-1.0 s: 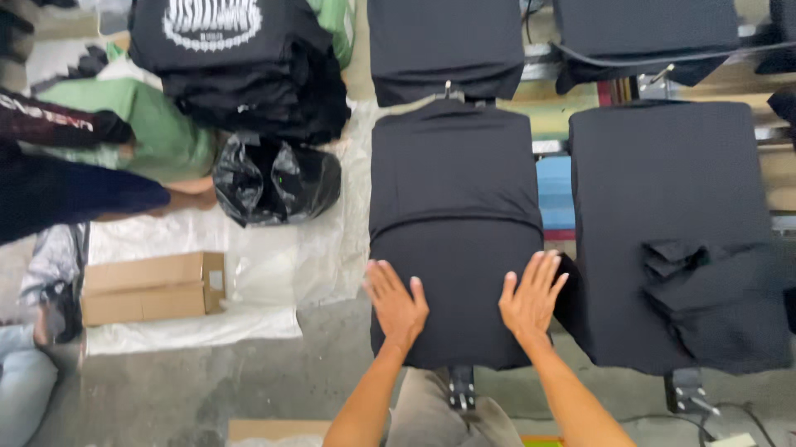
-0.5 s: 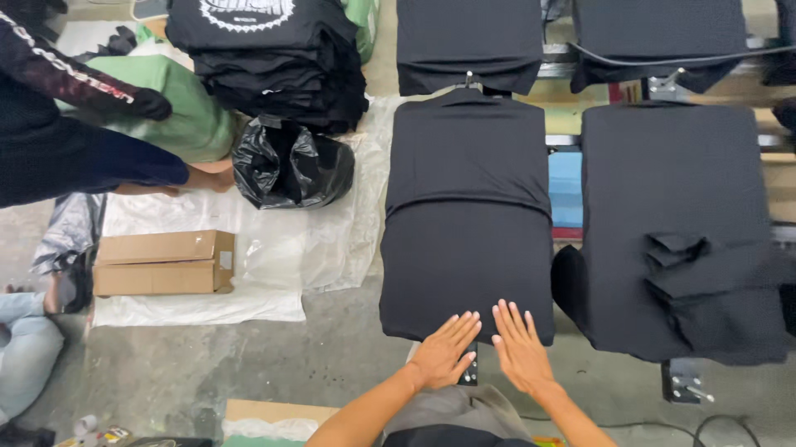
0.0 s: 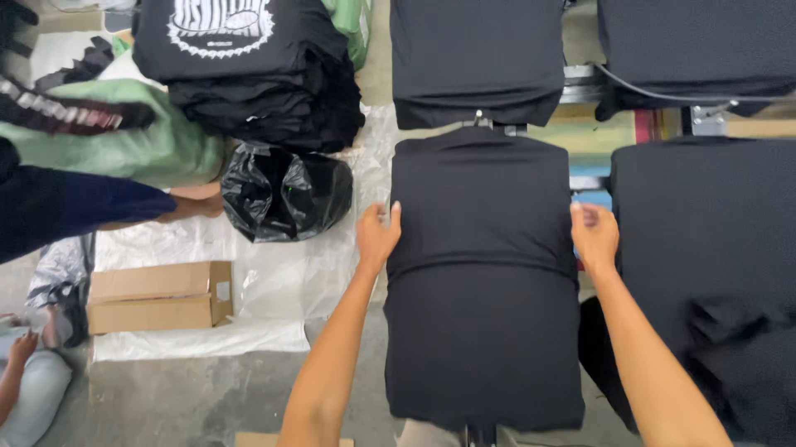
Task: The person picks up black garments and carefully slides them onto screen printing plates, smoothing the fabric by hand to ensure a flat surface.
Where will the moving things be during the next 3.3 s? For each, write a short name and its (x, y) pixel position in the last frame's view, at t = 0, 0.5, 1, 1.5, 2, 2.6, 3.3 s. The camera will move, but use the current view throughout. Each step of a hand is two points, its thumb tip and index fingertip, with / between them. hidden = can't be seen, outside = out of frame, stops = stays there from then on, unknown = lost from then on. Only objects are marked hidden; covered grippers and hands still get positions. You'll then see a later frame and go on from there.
black T-shirt: (483, 276) (474, 256) (480, 261) (484, 259) (480, 271) (482, 264) (482, 263)
left hand: (396, 211)/(385, 215) (387, 146)/(384, 147) (391, 172)/(391, 174) (393, 190)/(407, 194) (387, 213)/(390, 217) (392, 165)/(395, 180) (406, 158)/(399, 162)
right hand: (575, 210)/(580, 215) (569, 136)/(572, 139) (563, 154)/(559, 154) (568, 185)/(558, 187) (570, 222)/(567, 217) (568, 153)/(574, 175) (554, 155)/(560, 159)

